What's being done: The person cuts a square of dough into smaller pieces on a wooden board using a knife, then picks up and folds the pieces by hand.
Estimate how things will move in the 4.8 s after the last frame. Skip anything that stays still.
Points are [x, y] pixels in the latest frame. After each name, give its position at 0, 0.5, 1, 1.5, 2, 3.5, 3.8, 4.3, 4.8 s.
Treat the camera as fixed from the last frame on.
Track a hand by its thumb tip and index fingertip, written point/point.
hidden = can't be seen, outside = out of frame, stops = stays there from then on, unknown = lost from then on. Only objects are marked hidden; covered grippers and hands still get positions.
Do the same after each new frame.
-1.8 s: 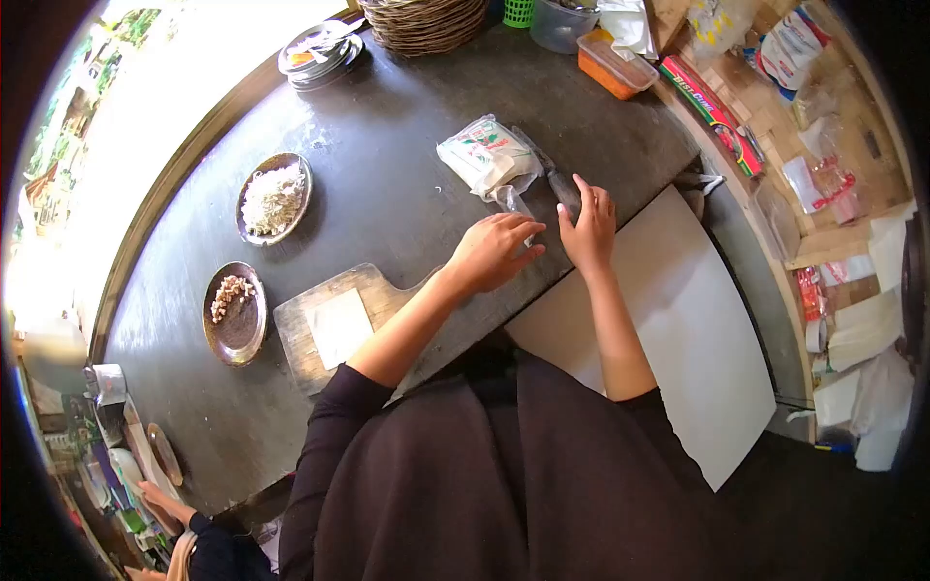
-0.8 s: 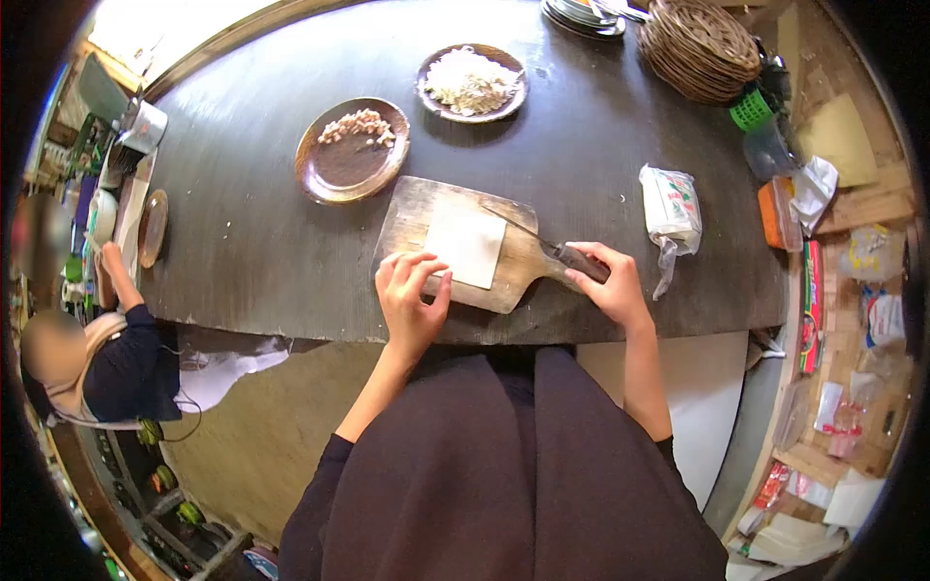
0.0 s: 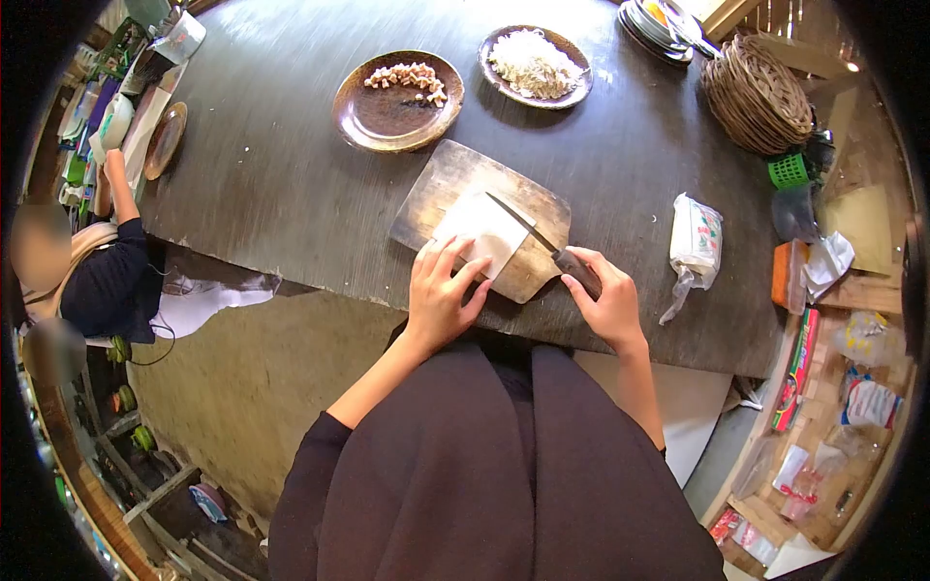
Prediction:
dark-handled kitchen knife: [551, 248] [513, 245] [509, 246] [506, 247] hidden [537, 269] [549, 276] [562, 284] [598, 285]
left hand: [482, 283]/[485, 260] [479, 261]/[474, 237] [478, 261]/[471, 236] [479, 260]/[472, 236] [478, 261]/[473, 236] [446, 223]/[462, 196] [444, 223]/[461, 198] [445, 222]/[461, 197] [456, 251]/[462, 215]
right hand: [567, 275]/[573, 250] [535, 272]/[524, 243] [533, 275]/[519, 248] [531, 276]/[518, 247] unknown

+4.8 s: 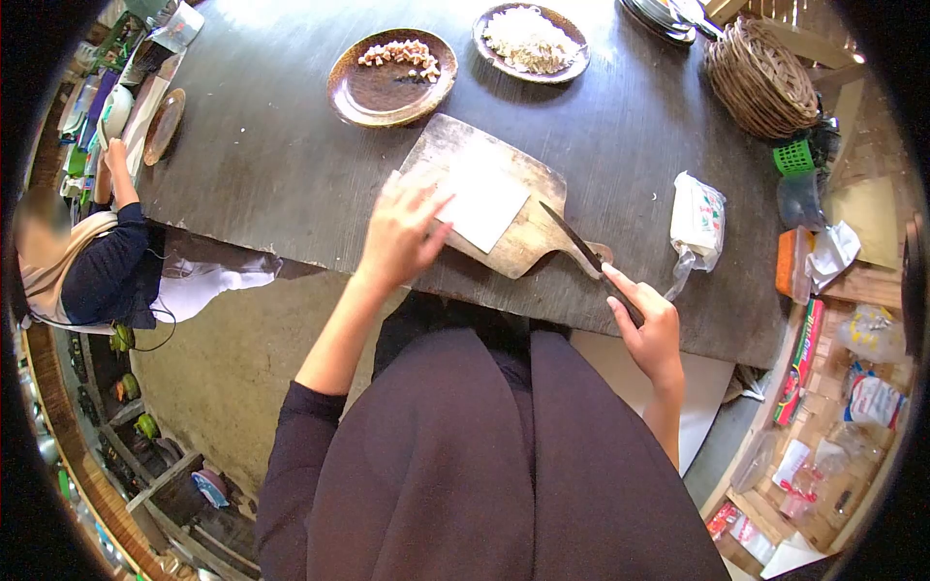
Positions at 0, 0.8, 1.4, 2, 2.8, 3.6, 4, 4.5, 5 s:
dark-handled kitchen knife: [593, 260] [553, 233] [548, 205] [564, 211] [555, 236] [568, 214] [560, 233] [548, 270] [531, 255]
wooden cutting board: [484, 195] [484, 195] [484, 195] [484, 195] [481, 195] [489, 196] [503, 202] stops
left hand: [447, 225]/[453, 188] [486, 254]/[479, 203] [445, 246]/[443, 238] [494, 271]/[493, 258] [488, 232]/[489, 178] [402, 187]/[404, 170] [440, 214]/[447, 187] [467, 202]/[478, 179] [470, 219]/[492, 195]
right hand: [611, 302]/[606, 267] [570, 266]/[565, 229] [568, 234]/[564, 199] [581, 245]/[583, 210] [562, 271]/[573, 235] [552, 247]/[578, 237] [539, 261]/[562, 253] [532, 299]/[557, 287] [511, 300]/[542, 267]

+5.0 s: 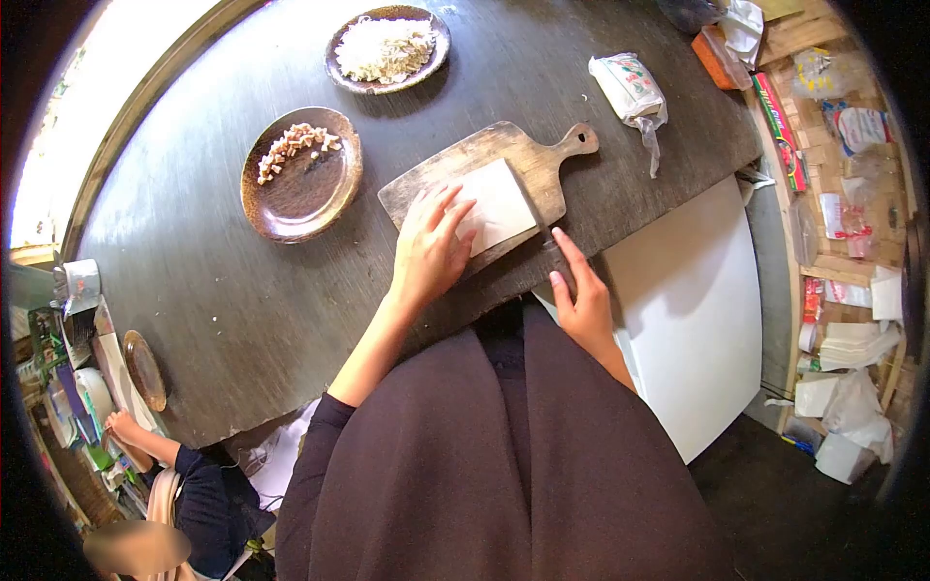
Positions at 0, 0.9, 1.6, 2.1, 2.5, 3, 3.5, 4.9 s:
dark-handled kitchen knife: [542, 227] [502, 233] [499, 233] [501, 244] [510, 255] [507, 252] [507, 249] [570, 265]
right hand: [555, 273]/[560, 230] [514, 281]/[509, 240] [505, 281]/[502, 237] [510, 295]/[508, 251] [518, 306]/[517, 263] [517, 303]/[513, 260] [515, 301]/[513, 261] [582, 316]/[587, 274]

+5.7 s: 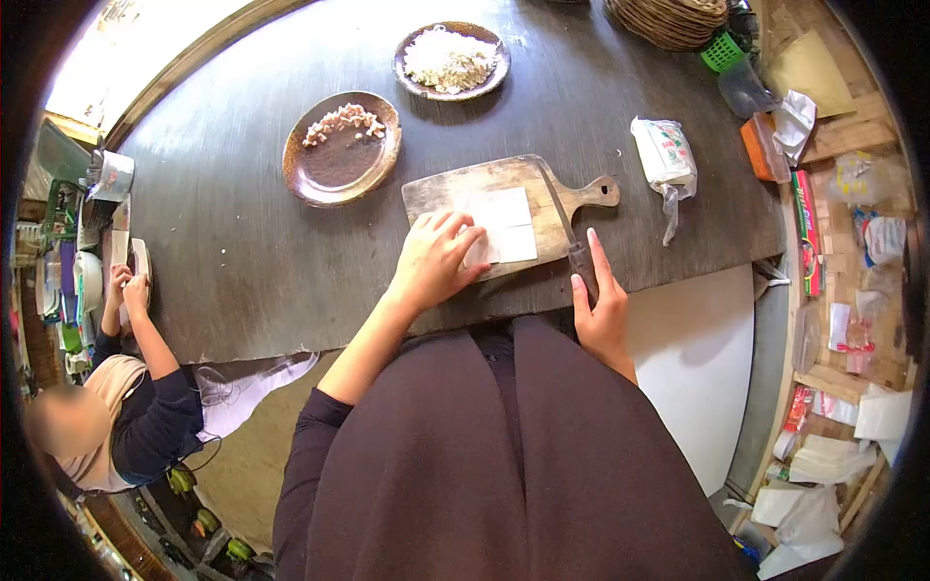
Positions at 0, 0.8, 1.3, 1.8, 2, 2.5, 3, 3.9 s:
dark-handled kitchen knife: [570, 235] [574, 215] [544, 206] [528, 162] [527, 162] [520, 175] [523, 182] [502, 188]
small white dough piece: [471, 211] [474, 212] [472, 205] [485, 225] [485, 228] [480, 246] [473, 250] [462, 259]
left hand: [483, 261]/[480, 232] [463, 215]/[460, 194] [456, 202]/[452, 193] [468, 226]/[463, 223] [471, 228]/[466, 227] [471, 240]/[460, 235] [464, 247]/[450, 243] [459, 250]/[437, 226]
right hand: [578, 277]/[594, 231] [582, 255]/[597, 209] [544, 251]/[550, 238] [500, 218]/[517, 204] [496, 221]/[513, 201] [491, 244]/[513, 220] [487, 254]/[512, 225] [479, 256]/[497, 225]

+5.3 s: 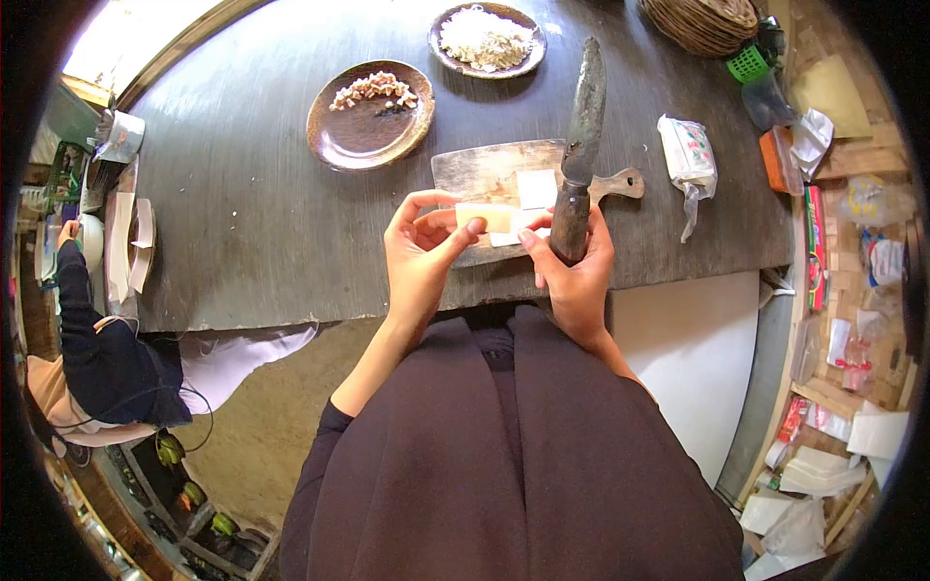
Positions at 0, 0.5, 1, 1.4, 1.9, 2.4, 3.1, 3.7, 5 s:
dark-handled kitchen knife: [578, 171] [542, 195] [576, 218] [566, 237] [535, 239] [517, 242] [507, 230] [504, 228] [513, 237]
small white dough piece: [487, 218] [452, 197] [454, 178] [476, 182] [491, 176] [485, 184] [485, 179] stops
left hand: [478, 225]/[457, 199] [434, 196]/[424, 188] [448, 178]/[434, 163] [469, 179]/[455, 162] [470, 178]/[470, 160] [469, 184]/[472, 168] [470, 197]/[467, 172] [470, 197]/[467, 171] [469, 191]/[483, 167]
right hand: [523, 235]/[550, 215] [552, 238]/[547, 226] [583, 252]/[584, 238] [575, 267]/[576, 259] [547, 279]/[551, 247] [529, 282]/[537, 244] [517, 272]/[516, 232] [514, 268]/[512, 229] [524, 285]/[525, 241]

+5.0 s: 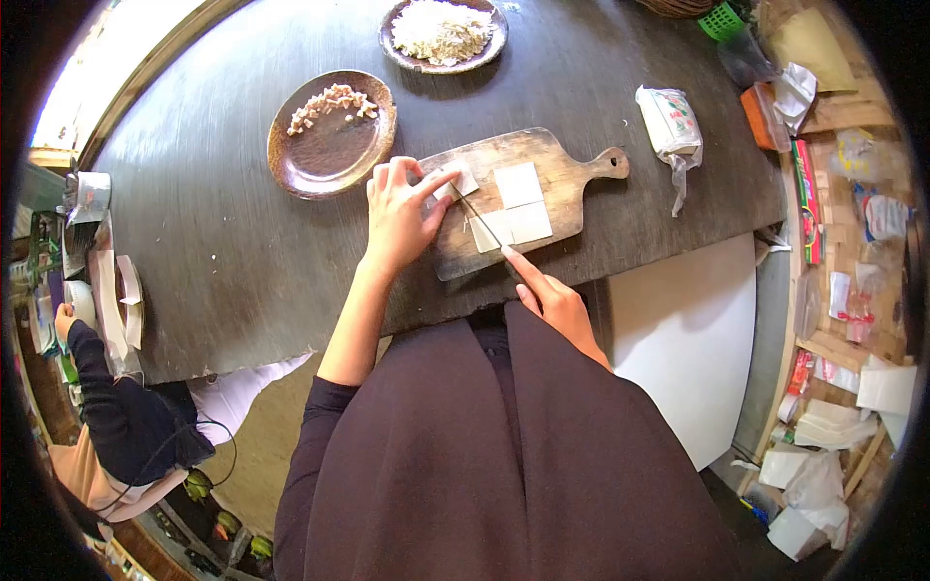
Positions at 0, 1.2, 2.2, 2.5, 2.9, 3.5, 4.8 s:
dark-handled kitchen knife: [498, 243] [554, 249] [516, 254] [524, 244] [537, 227] [587, 155] [600, 147]
small white dough piece: [458, 180] [450, 184] [449, 187] [448, 187] [434, 193] [533, 228] [527, 223]
left hand: [446, 199]/[457, 173] [431, 197]/[421, 165] [449, 210]/[433, 185] [449, 207]/[441, 192] [448, 195]/[442, 192] [524, 228]/[521, 224] [518, 232]/[509, 222]
right hand: [517, 289]/[511, 246] [565, 298]/[566, 254] [529, 302]/[531, 260] [539, 292]/[538, 247] [541, 280]/[546, 246] [542, 228]/[565, 212] [538, 226]/[566, 202]

